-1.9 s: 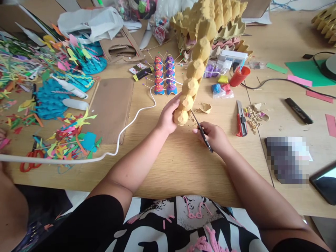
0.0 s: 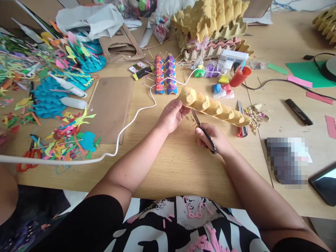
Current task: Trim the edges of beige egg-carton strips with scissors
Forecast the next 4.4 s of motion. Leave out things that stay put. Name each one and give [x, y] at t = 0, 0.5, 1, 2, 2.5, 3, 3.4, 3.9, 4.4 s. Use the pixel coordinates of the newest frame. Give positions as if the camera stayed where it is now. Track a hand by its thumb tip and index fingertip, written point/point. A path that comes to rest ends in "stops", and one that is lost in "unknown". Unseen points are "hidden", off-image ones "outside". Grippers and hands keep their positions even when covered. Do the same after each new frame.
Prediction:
beige egg-carton strip: [214, 108] [212, 114] [213, 116] [217, 117] [215, 117] [215, 117] [215, 116] [220, 99] [228, 103]
black-handled scissors: [203, 131] [202, 131] [202, 132] [203, 132] [203, 130] [202, 130] [200, 131] [199, 132] [218, 120]
left hand: [182, 94]/[183, 98] [179, 93]/[184, 96] [179, 94]/[185, 99] [182, 98]/[184, 102] [191, 102]/[187, 101] [190, 102]/[186, 101] [189, 99]/[184, 102] [175, 92]/[178, 97] [197, 108]/[197, 107]
right hand: [190, 130]/[200, 137] [190, 131]/[197, 139] [191, 128]/[195, 139] [189, 127]/[201, 137] [188, 125]/[203, 135] [188, 125]/[203, 135] [186, 128]/[200, 136] [187, 131]/[198, 137] [198, 120]/[212, 116]

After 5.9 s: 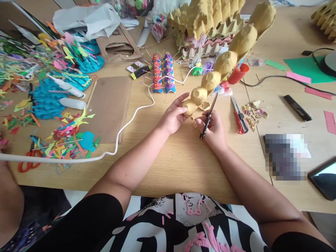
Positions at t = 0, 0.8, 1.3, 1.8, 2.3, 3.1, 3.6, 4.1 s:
beige egg-carton strip: [223, 67] [222, 61] [226, 65] [199, 60] [204, 63] [206, 64] stops
black-handled scissors: [208, 117] [210, 121] [210, 120] [203, 122] stops
left hand: [187, 108]/[189, 94] [189, 111]/[188, 91] [195, 116]/[191, 95] [194, 105]/[191, 99] [195, 108]/[188, 96] stops
right hand: [192, 120]/[202, 116] [199, 115]/[202, 123] [200, 113]/[202, 121] [192, 120]/[199, 123] [191, 121]/[198, 125] stops

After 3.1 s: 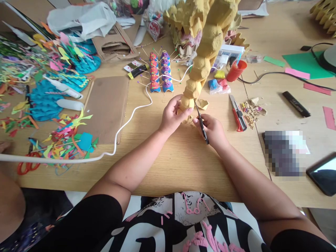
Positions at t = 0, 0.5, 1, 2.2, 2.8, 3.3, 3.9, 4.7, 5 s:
beige egg-carton strip: [203, 62] [202, 63] [203, 63] [183, 61] [206, 69] [205, 71] [195, 93] [196, 101] [194, 104]
left hand: [193, 108]/[186, 98] [193, 107]/[187, 98] [192, 107]/[187, 97] [182, 97]/[181, 91] [192, 106]/[190, 96] [172, 92]/[183, 93] [189, 107]/[188, 95] [178, 93]/[183, 96] [179, 92]/[183, 96]
right hand: [189, 119]/[197, 126] [188, 119]/[198, 126] [188, 118]/[197, 125] [189, 122]/[197, 127] [193, 119]/[201, 125] [193, 115]/[200, 124] [187, 122]/[195, 127] [188, 123]/[191, 133] [190, 123]/[191, 133]

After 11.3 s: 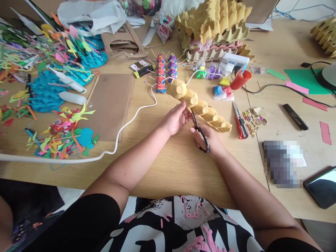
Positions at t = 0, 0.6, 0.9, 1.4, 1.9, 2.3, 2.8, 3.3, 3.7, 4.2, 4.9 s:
beige egg-carton strip: [200, 106] [203, 106] [203, 106] [204, 107] [201, 106] [203, 106] [190, 113] [187, 113] [186, 108] [187, 105] [192, 100]
black-handled scissors: [199, 130] [202, 131] [201, 130] [201, 130] [200, 131] [200, 131] [198, 137] [197, 137] [196, 138] [205, 129] [204, 127]
left hand: [184, 96]/[192, 103] [196, 109]/[192, 105] [196, 108]/[191, 111] [189, 111]/[188, 110] [187, 97]/[191, 104] [183, 99]/[189, 102] [183, 94]/[195, 99] [176, 93]/[188, 101] [170, 89]/[181, 99] [181, 99]/[183, 95] [185, 106]/[189, 95]
right hand: [186, 128]/[196, 136] [192, 125]/[193, 134] [193, 124]/[193, 134] [193, 123]/[194, 134] [192, 126]/[193, 136] [193, 126]/[194, 136] [190, 137]/[199, 144] [189, 138]/[199, 144] [187, 141]/[194, 146] [191, 129]/[196, 133] [192, 127]/[196, 128]

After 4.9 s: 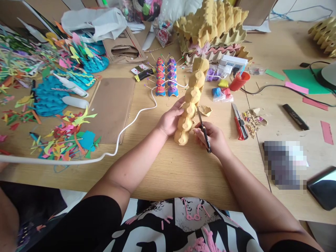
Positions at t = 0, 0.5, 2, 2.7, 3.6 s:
beige egg-carton strip: [191, 102] [190, 94] [194, 106] [192, 109] [188, 111]
left hand: [185, 109]/[189, 97] [185, 104]/[184, 93] [191, 113]/[192, 106] [190, 112]/[191, 106] [186, 105]/[189, 103]
right hand: [191, 129]/[196, 130] [194, 127]/[201, 133] [194, 127]/[203, 138] stops

